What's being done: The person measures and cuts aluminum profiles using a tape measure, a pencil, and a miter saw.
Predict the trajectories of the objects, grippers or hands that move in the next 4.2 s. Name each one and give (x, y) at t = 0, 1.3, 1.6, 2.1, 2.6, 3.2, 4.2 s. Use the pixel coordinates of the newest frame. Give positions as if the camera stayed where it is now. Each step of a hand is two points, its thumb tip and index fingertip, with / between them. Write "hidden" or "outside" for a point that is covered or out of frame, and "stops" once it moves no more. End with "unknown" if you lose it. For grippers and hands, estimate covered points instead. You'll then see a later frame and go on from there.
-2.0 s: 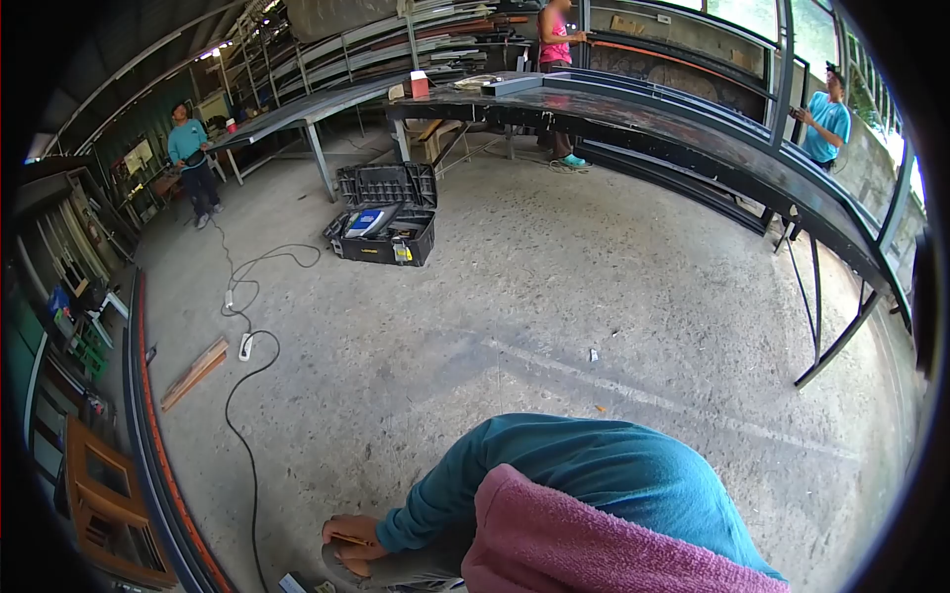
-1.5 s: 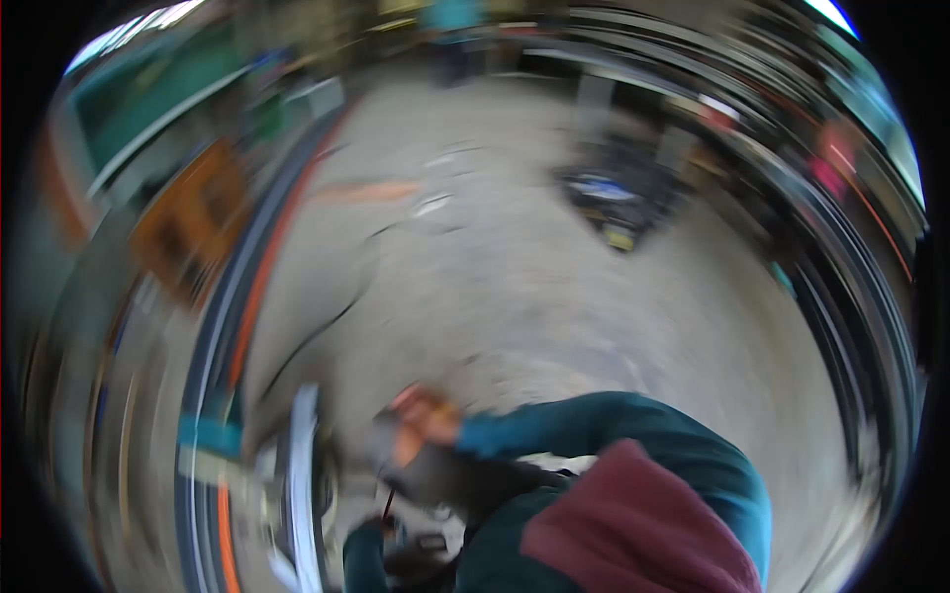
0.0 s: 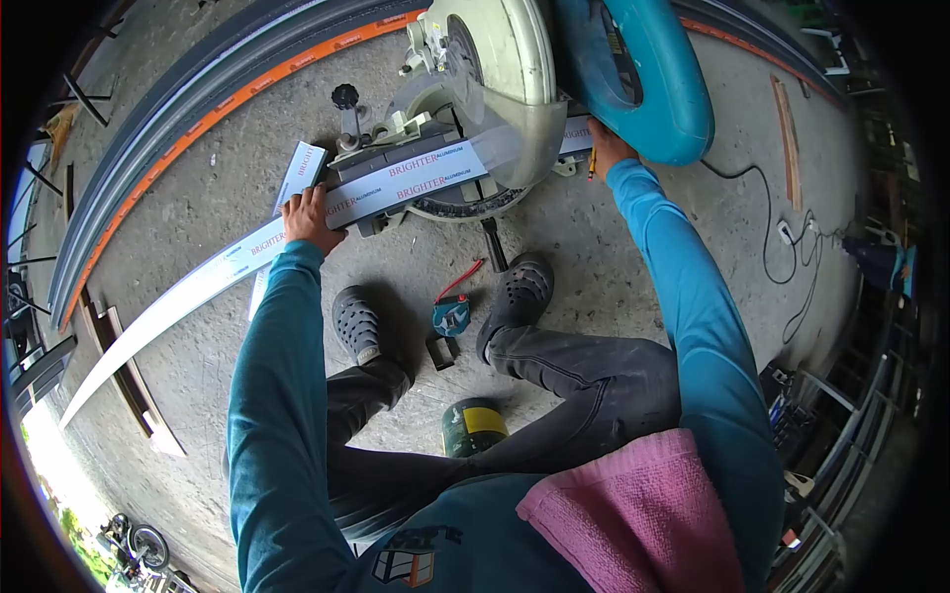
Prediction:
long aluminum profile with white printed film: (275, 240) (334, 216) (341, 212) (366, 212) (318, 201) (254, 227) (283, 209)
left hand: (340, 235)/(321, 183) (338, 234)/(319, 176) (315, 243)/(295, 196) (317, 245)/(297, 203) (316, 234)/(303, 187) (312, 231)/(313, 176) (364, 204)/(326, 161)
right hand: (597, 149)/(592, 121) (591, 150)/(589, 119) (593, 151)/(590, 120) (592, 155)/(592, 127) (589, 141)/(589, 110) (593, 139)/(602, 103) (607, 115)/(619, 86)

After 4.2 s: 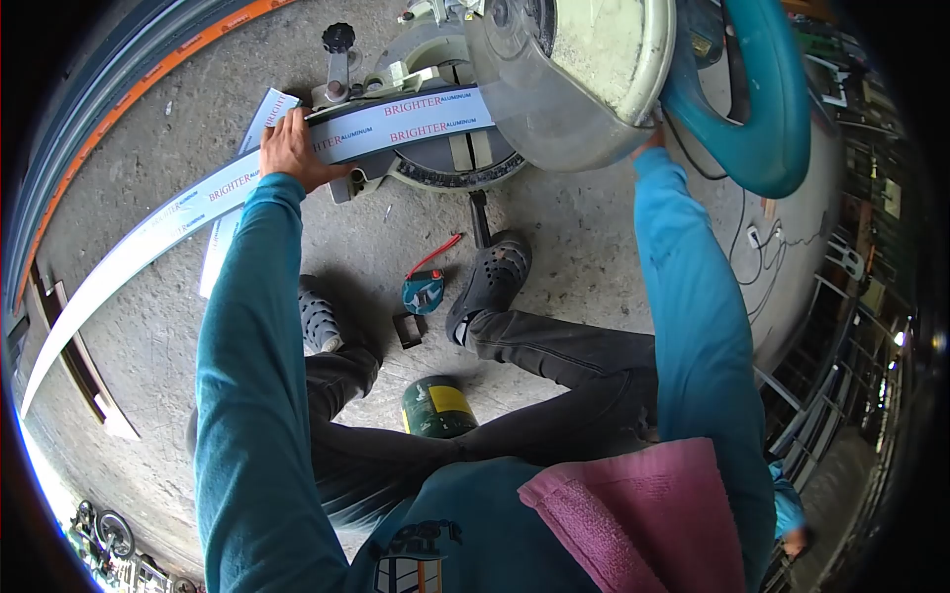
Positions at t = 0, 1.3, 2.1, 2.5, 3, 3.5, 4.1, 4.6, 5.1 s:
long aluminum profile with white printed film: (252, 173) (238, 179) (240, 177) (239, 179) (235, 180) (234, 181) (236, 180) (217, 188) (323, 126)
yellow pencil: hidden (700, 204) (759, 184) (713, 193) (708, 195) (709, 196) (706, 198) (684, 192) (649, 211)
Makita miter saw with teal handle: (579, 74) (512, 115) (519, 103) (512, 108) (511, 107) (514, 107) (521, 98) (551, 83) (550, 102)
right hand: (621, 105)/(640, 78) (627, 181)/(634, 150) (714, 130)/(658, 121) (640, 152)/(627, 156) (638, 154)/(625, 160) (634, 155)/(624, 159) (634, 159)/(622, 166) (637, 176)/(652, 159) (617, 206)/(637, 196)

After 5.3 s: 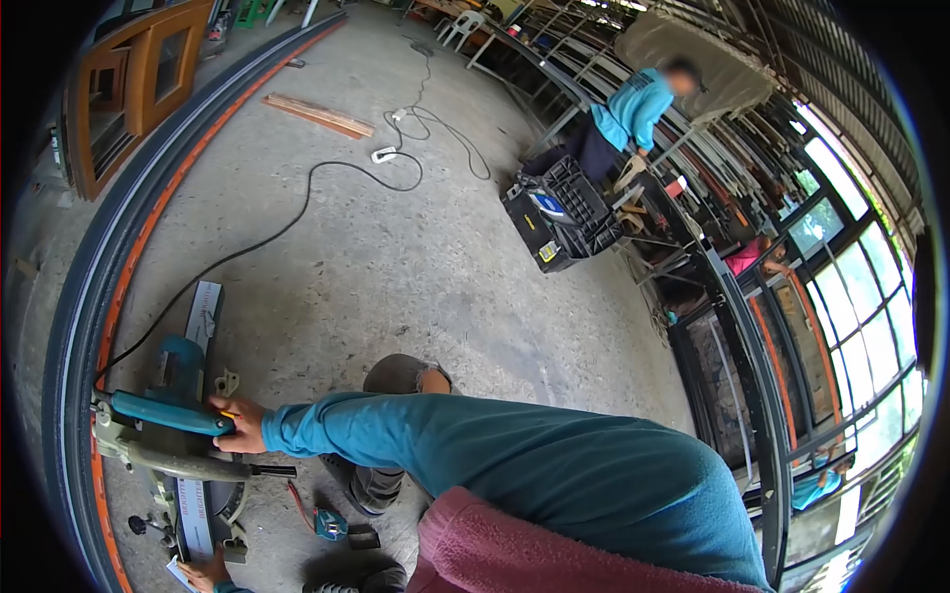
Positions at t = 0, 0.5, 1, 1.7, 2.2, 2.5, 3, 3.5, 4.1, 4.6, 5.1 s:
long aluminum profile with white printed film: (196, 537) (192, 533) outside outside outside outside stops
short aluminum profile with torn film: hidden hidden hidden hidden (234, 308) (299, 271) (420, 249) (301, 275) (273, 349) (255, 302) (294, 287)
teal tape measure with red strap: (330, 525) (330, 525) (330, 525) (330, 525) (330, 525) (337, 529) (351, 537) (314, 514) outside (310, 570) (334, 559)
yellow pencil: (227, 414) (229, 415) (152, 372) hidden hidden hidden hidden (370, 265) (349, 311) hidden hidden
Makita miter saw with teal handle: (171, 445) (172, 442) (149, 442) (130, 446) stops
left hand: (214, 551)/(175, 559) (213, 550)/(173, 558) (217, 548)/(177, 557) (230, 556)/(181, 566) (301, 555)/(259, 540) (357, 520)/(311, 517) (355, 523)/(328, 528) (313, 507)/(274, 462) (329, 592)/(319, 584) (258, 532)/(274, 533) (300, 519)/(298, 530)
right hand: (219, 443)/(216, 419) (224, 440)/(220, 415) (158, 420)/(161, 400) (206, 330)/(207, 335) (245, 271)/(245, 277) (325, 256)/(318, 255) (450, 239)/(411, 239) (354, 295)/(282, 294) (342, 353)/(262, 369) (271, 386)/(262, 326) (295, 339)/(280, 297)

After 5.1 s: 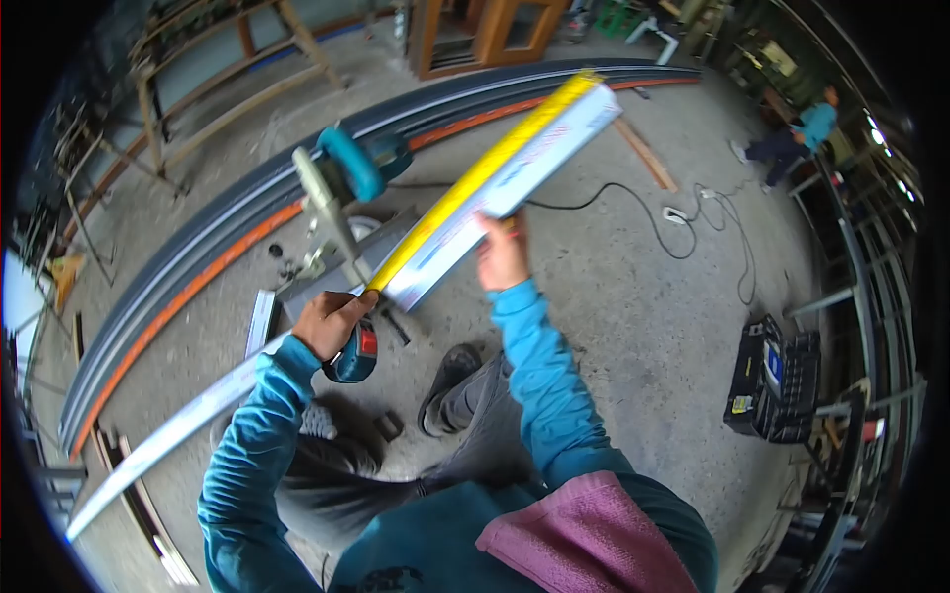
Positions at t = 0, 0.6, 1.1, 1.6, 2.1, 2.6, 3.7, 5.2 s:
long aluminum profile with white printed film: (208, 406) (208, 406) (208, 406) (208, 406) (208, 406) (208, 406) (153, 392) (329, 323)
short aluminum profile with torn film: (505, 193) (502, 206) (500, 194) (208, 281) (211, 315) (244, 334) (272, 470) hidden
short aluminum profile offcut: (260, 326) (260, 326) (260, 326) (260, 326) (260, 326) (260, 326) (253, 457) hidden
teal tape measure with red strap: (353, 351) (328, 385) (331, 393) (198, 376) (160, 388) (245, 458) (293, 534) hidden
yellow pencil: hidden (536, 216) (524, 224) (273, 310) (201, 302) (252, 335) (245, 326) hidden
left hand: (371, 296)/(362, 314) (334, 338)/(326, 340) (342, 338)/(340, 348) (145, 357)/(181, 340) (133, 372)/(157, 355) (223, 442)/(230, 444) (278, 532)/(284, 527) unknown
right hand: (479, 217)/(493, 194) (503, 205)/(504, 185) (488, 214)/(500, 184) (268, 318)/(255, 271) (216, 315)/(202, 307) (256, 333)/(247, 338) (245, 334)/(242, 320) unknown

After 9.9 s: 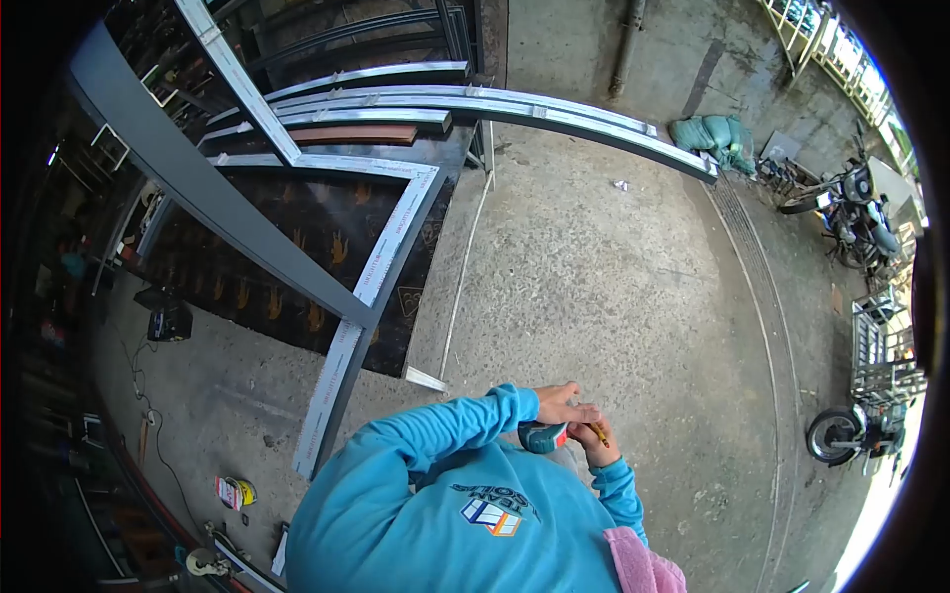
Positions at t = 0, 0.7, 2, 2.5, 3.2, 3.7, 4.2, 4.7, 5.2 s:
teal tape measure with red strap: (543, 434) (557, 244) (470, 138) (469, 139) (466, 137) (467, 138) (467, 139) (467, 139) (487, 128)
yellow pencil: (600, 434) (548, 233) (451, 147) (449, 148) (446, 146) (447, 149) (447, 149) (447, 149) (469, 130)
left hand: (592, 418)/(576, 391) (536, 247)/(526, 250) (366, 332)/(369, 333) (367, 335)/(369, 335) (367, 329)/(369, 329) (364, 323)/(368, 324) (365, 325)/(369, 326) (365, 329)/(369, 330) (379, 209)/(381, 212)
right hand: (576, 427)/(574, 410) (541, 247)/(543, 254) (449, 147)/(454, 147) (448, 147)/(455, 147) (445, 147)/(452, 148) (447, 149)/(453, 151) (447, 149)/(453, 151) (446, 148)/(452, 152) (473, 137)/(473, 146)

